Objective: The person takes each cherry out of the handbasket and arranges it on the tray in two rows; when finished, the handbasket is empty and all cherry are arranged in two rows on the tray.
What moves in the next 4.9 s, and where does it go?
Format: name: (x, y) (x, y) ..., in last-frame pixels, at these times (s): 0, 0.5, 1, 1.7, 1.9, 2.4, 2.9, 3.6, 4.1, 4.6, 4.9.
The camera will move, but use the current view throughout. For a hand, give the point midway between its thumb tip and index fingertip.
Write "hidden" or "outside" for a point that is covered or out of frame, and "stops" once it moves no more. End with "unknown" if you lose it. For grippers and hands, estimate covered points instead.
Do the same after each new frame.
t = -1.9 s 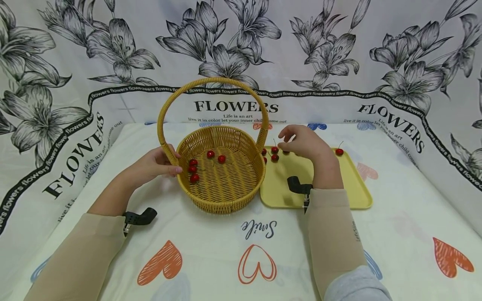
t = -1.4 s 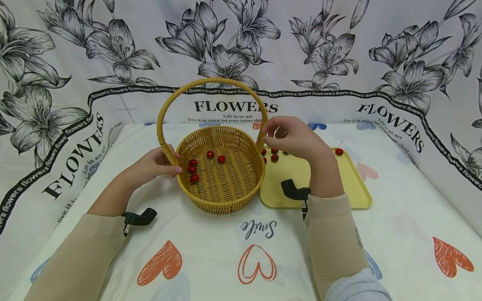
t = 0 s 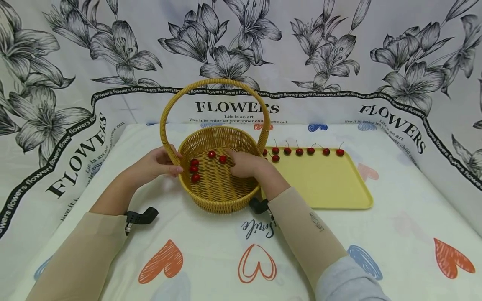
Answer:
red cherry: (223, 159) (223, 166) (225, 169) (221, 170) (221, 165) (244, 150) (278, 137) (289, 145) (288, 155) stops
right hand: (221, 161) (215, 171) (219, 174) (214, 174) (215, 169) (239, 154) (274, 140) (285, 147) (284, 156) (285, 159) (286, 154)

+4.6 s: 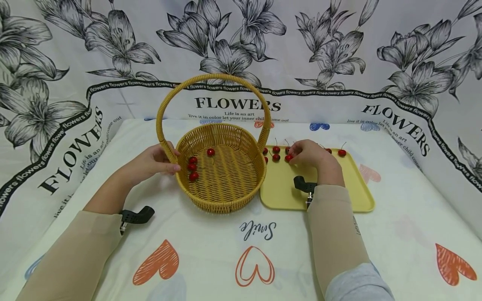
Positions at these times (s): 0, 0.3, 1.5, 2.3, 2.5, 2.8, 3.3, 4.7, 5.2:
red cherry: (194, 176) (194, 176) (194, 176) (194, 176) (194, 176) (198, 181) (205, 188) (210, 176) (231, 156)
right hand: (286, 159) (287, 154) (258, 142) (199, 164) (190, 174) (189, 181) (200, 191) (203, 181) (223, 160)

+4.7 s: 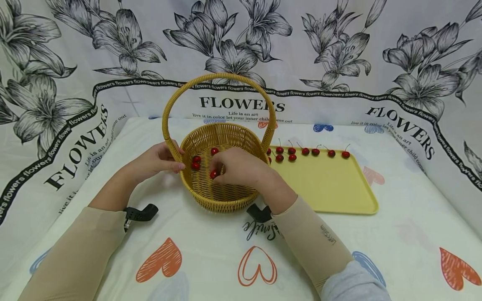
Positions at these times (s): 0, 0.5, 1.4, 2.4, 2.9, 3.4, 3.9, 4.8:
red cherry: (215, 175) (236, 155) (298, 136) (305, 158) stops
right hand: (207, 180) (228, 159) (291, 138) (300, 161) (300, 160) (298, 145) (281, 135) (211, 163)

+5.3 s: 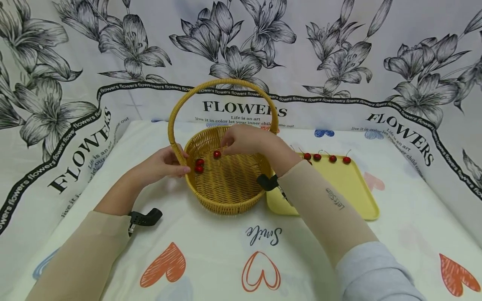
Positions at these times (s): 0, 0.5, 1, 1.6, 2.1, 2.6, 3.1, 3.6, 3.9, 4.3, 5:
red cherry: (217, 154) hidden hidden (255, 160) (285, 158) (321, 151) (321, 165) stops
right hand: (216, 151) (214, 156) (223, 161) (247, 164) (279, 160) (314, 152) (317, 166) (318, 166) (319, 155) (304, 141) (262, 147)

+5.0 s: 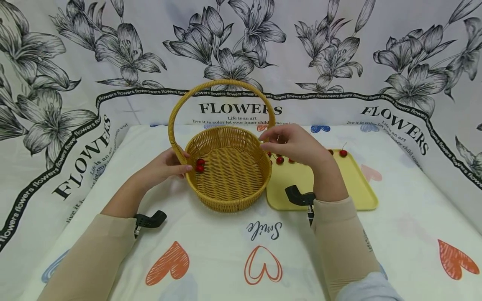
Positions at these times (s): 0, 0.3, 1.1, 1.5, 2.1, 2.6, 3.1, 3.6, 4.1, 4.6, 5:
red cherry: (200, 162) (200, 162) (200, 162) (204, 161) (209, 159) (214, 156) (238, 167) (260, 161) (300, 146) (332, 145) (336, 158)
right hand: (255, 144) (230, 142) (192, 164) (196, 164) (209, 160) (217, 158) (233, 170) (255, 164) (295, 148) (326, 146) (332, 159)

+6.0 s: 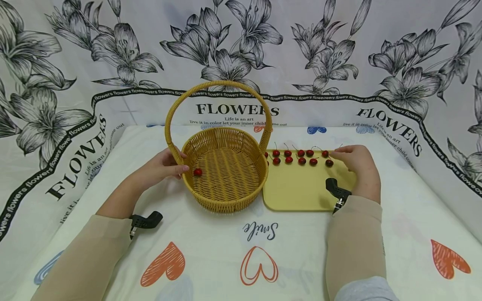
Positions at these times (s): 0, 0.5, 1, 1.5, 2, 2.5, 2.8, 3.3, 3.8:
right hand: (329, 152) (306, 132) (277, 134) (249, 145) (201, 147) (190, 175) (191, 171) (192, 169) (196, 171)

